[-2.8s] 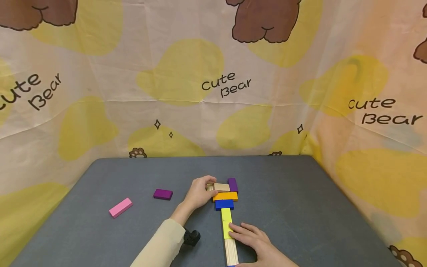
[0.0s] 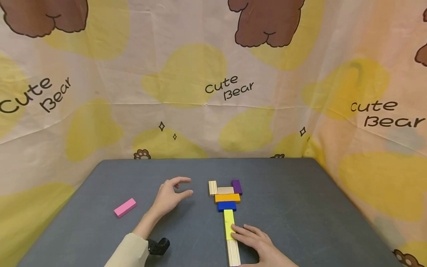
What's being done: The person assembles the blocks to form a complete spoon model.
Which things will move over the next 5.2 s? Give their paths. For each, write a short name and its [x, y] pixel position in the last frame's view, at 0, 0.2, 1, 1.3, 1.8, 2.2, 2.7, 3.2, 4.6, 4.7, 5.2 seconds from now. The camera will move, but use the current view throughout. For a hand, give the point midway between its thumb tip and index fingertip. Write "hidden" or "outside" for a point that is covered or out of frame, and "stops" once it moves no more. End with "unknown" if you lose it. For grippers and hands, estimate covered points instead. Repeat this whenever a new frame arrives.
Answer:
magenta-purple block: [167, 194] [167, 194] [167, 196] [167, 195] [167, 195] [166, 194] [166, 194] [166, 194] [181, 186] [190, 184] [217, 182]
left hand: [189, 187] [174, 189] [161, 195] [161, 195] [160, 195] [160, 195] [161, 195] [160, 195] [177, 188] [186, 187] [212, 184]

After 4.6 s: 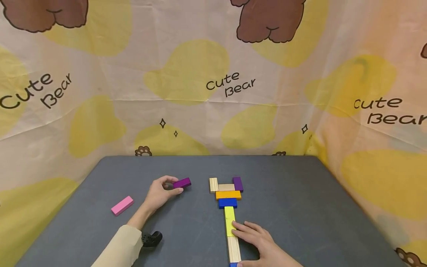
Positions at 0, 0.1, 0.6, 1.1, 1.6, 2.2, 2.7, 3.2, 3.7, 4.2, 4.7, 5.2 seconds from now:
magenta-purple block: [181, 183] [191, 182] [218, 180] [220, 180] [225, 179] stops
left hand: [178, 185] [187, 184] [213, 181] [216, 180] [217, 178] [218, 179] [219, 180] [218, 180] [216, 181] [167, 198] [125, 202] [117, 204]

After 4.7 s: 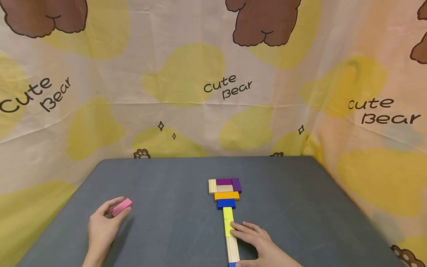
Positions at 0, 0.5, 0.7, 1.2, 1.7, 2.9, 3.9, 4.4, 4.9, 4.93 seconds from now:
pink block: [121, 207] [121, 207] [122, 207] [121, 208] [122, 208] [123, 206] [136, 199] [178, 190] [209, 175] [210, 175]
left hand: [124, 204] [116, 206] [116, 207] [116, 209] [116, 211] [115, 210] [132, 202] [173, 193] [203, 177] [204, 176]

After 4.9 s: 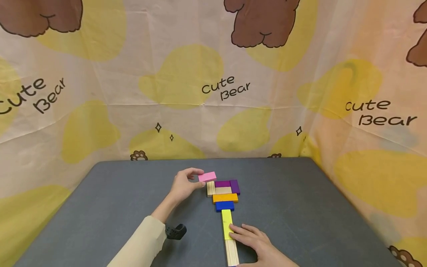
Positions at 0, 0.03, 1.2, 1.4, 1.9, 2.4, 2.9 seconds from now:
pink block: [207, 177] [208, 177] [221, 176] stops
left hand: [201, 179] [202, 178] [215, 176] [216, 177] [215, 176] [213, 174] [205, 172]

